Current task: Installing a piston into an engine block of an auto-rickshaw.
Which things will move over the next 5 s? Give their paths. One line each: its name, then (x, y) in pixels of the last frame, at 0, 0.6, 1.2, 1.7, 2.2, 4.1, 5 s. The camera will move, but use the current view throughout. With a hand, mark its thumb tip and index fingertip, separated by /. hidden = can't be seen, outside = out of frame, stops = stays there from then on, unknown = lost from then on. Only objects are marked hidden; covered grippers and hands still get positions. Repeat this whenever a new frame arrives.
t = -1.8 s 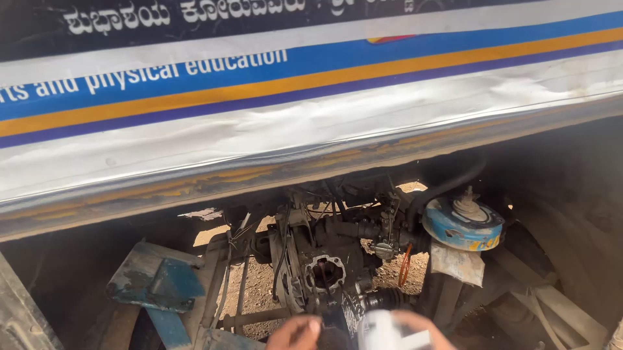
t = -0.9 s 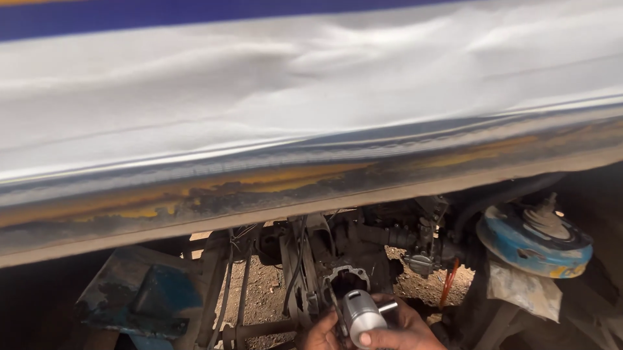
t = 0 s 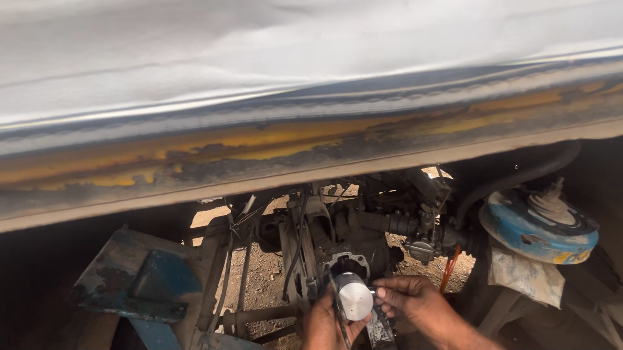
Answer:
silver piston: (353, 297) (355, 299) (351, 300) (351, 296) (350, 303) (350, 299) (315, 304)
left hand: (327, 289)/(350, 284) (330, 287)/(353, 284) (326, 288)/(347, 281) (325, 286)/(343, 276) (337, 288)/(345, 288) (357, 293)/(344, 287) (309, 297)/(301, 289)
right hand: (381, 291)/(374, 287) (376, 290)/(370, 290) (371, 291)/(366, 289) (374, 289)/(370, 297) (391, 332)/(390, 322) unknown

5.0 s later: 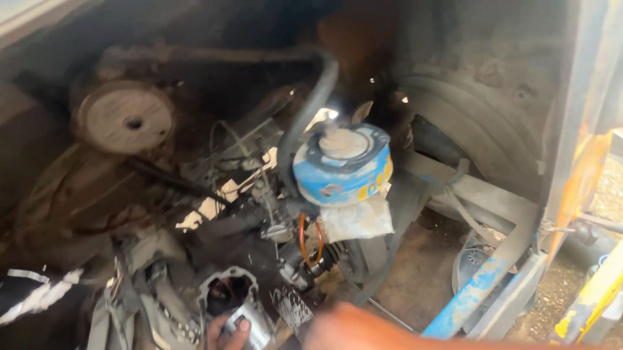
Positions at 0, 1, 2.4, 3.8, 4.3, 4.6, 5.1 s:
silver piston: (250, 326) (250, 329) (237, 326) hidden hidden (239, 319) (243, 322)
left hand: (239, 326)/(230, 322) (245, 327)/(241, 321) (257, 335)/(215, 309) (248, 325)/(208, 320) (253, 321)/(213, 310) (257, 319)/(219, 315) (264, 325)/(215, 315)

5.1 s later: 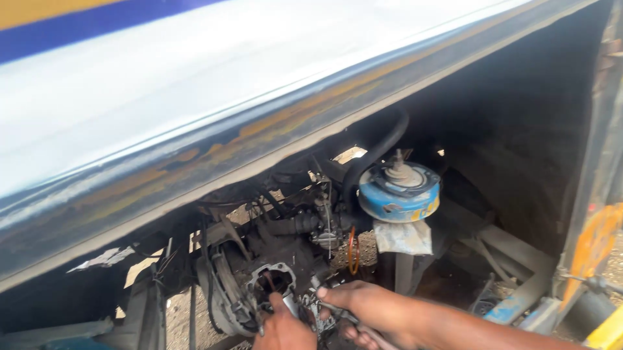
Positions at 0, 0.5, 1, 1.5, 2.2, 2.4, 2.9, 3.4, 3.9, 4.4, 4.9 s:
silver piston: (289, 307) (290, 309) (287, 307) (285, 307) (294, 310) (297, 311) (303, 312) (296, 313) (269, 324) (281, 323) (293, 313)
pink-handled circlip pliers: (343, 313) (328, 290) (319, 287) (317, 287) (314, 285) (310, 283) (326, 288) (327, 281) (329, 282) (333, 284) (327, 285)
left hand: (306, 315)/(267, 294) (307, 312)/(275, 302) (303, 313)/(271, 306) (301, 311)/(271, 302) (297, 310)/(274, 307) (294, 304)/(273, 302) (308, 321)/(288, 304) (318, 335)/(287, 289) (294, 343)/(270, 298) (304, 337)/(281, 295) (313, 334)/(288, 291)
right hand: (322, 291)/(323, 322) (308, 292)/(314, 298) (300, 298)/(305, 294) (299, 299)/(302, 292) (300, 305)/(304, 287) (301, 301)/(306, 287) (312, 300)/(313, 281) (320, 293)/(316, 282) (326, 295)/(322, 280) (331, 300)/(326, 286) (315, 301)/(317, 283)

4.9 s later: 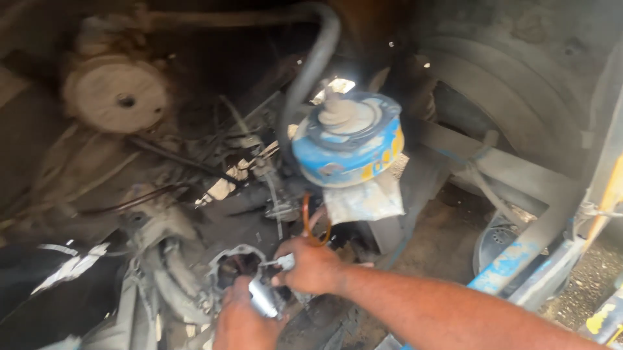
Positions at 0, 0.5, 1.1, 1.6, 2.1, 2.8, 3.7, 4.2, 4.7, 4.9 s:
silver piston: (263, 297) (261, 296) (256, 295) (236, 303) (217, 310) stops
pink-handled circlip pliers: (288, 262) (284, 264) (279, 259) (295, 287) outside outside (174, 330) (187, 324) (184, 329) (184, 330)
left hand: (286, 314)/(249, 277) (275, 313)/(242, 283) (268, 316)/(237, 285) (242, 329)/(225, 306) outside outside (155, 336)/(165, 319) (171, 328)/(173, 310) (167, 333)/(169, 315) (169, 336)/(168, 316)
right hand: (275, 285)/(278, 261) (268, 283)/(273, 268) (263, 275)/(267, 266) (280, 315)/(292, 303) outside (267, 317)/(280, 292) (254, 304)/(270, 268) (249, 307)/(262, 273) stops

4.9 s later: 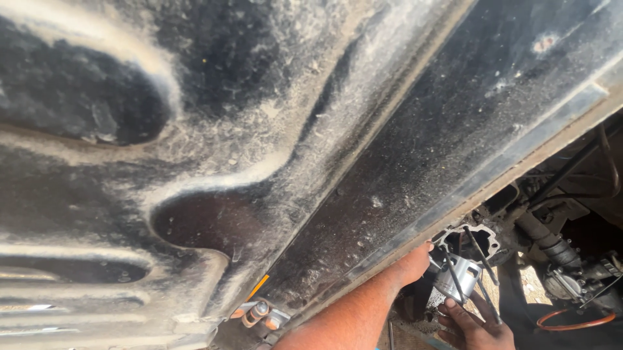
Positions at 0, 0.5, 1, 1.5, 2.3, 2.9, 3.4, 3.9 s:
silver piston: (458, 279) (458, 279) (463, 276) (462, 280) (457, 274) (466, 272) (459, 279) (474, 289)
pink-handled circlip pliers: (429, 253) (429, 253) (433, 248) (432, 247) (431, 229) (429, 232) (438, 234) (416, 243)
left hand: (428, 244)/(427, 231) (429, 243)/(423, 237) (433, 242)/(428, 237) (434, 248)/(425, 216) (429, 256)/(416, 194) (443, 257)/(419, 215) (428, 240)/(430, 192) (445, 286)/(417, 226)
right hand: (452, 303)/(466, 299) (453, 305)/(468, 299) (457, 298)/(469, 295) (455, 290)/(456, 291) (449, 286)/(447, 280) (457, 284)/(455, 283) (452, 293)/(451, 287) outside

